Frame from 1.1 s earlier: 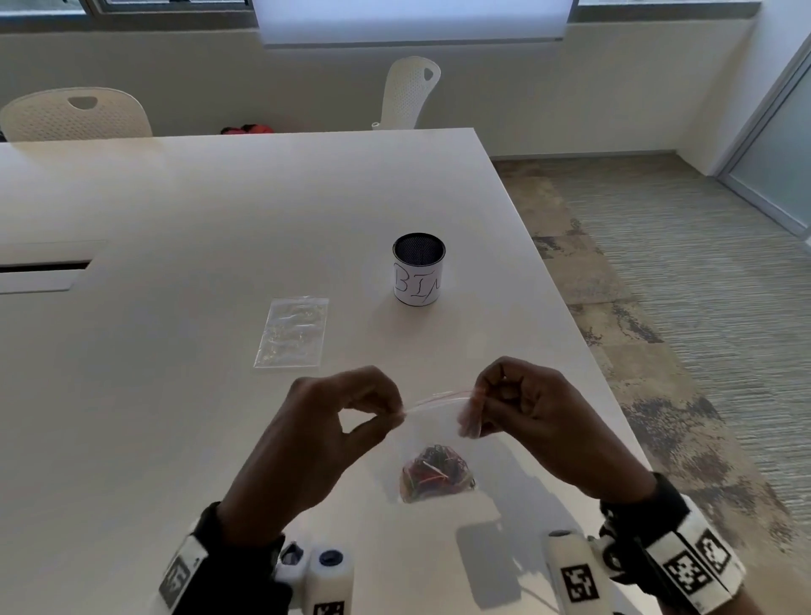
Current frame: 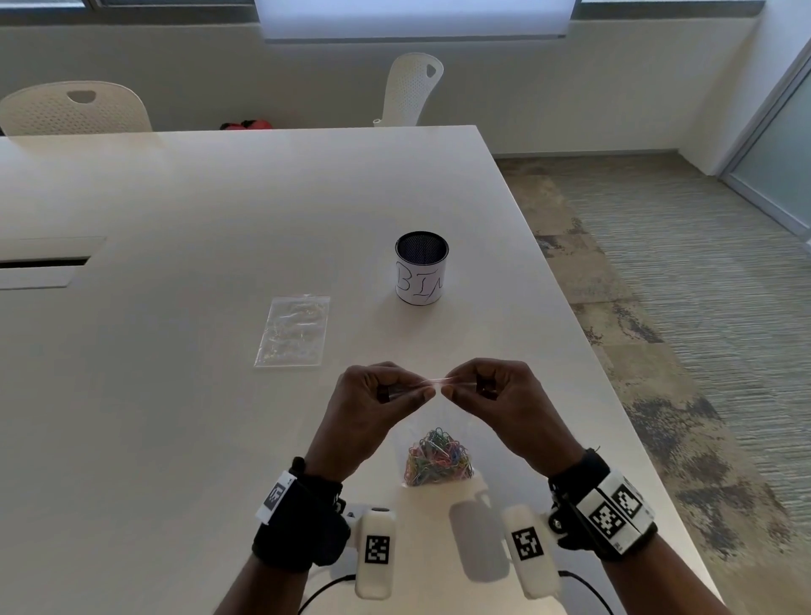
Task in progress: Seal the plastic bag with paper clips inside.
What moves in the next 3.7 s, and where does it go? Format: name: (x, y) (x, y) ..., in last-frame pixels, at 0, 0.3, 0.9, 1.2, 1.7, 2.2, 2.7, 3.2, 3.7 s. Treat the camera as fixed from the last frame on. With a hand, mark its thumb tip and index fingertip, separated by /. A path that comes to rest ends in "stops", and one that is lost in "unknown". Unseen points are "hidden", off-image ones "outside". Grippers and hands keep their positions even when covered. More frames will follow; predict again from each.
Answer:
left hand: (429, 393)/(430, 387) (431, 394)/(431, 393) (416, 392)/(408, 393) (407, 391)/(405, 392) (430, 395)/(429, 383) (431, 391)/(432, 386) (432, 395)/(433, 386) (434, 395)/(434, 393) (423, 402)/(421, 397)
right hand: (449, 392)/(447, 389) (445, 393)/(447, 394) (461, 385)/(465, 389) (468, 384)/(474, 388) (465, 386)/(469, 386) (453, 390)/(450, 383) (453, 393)/(451, 385) (449, 395)/(452, 397) (448, 413)/(448, 380)

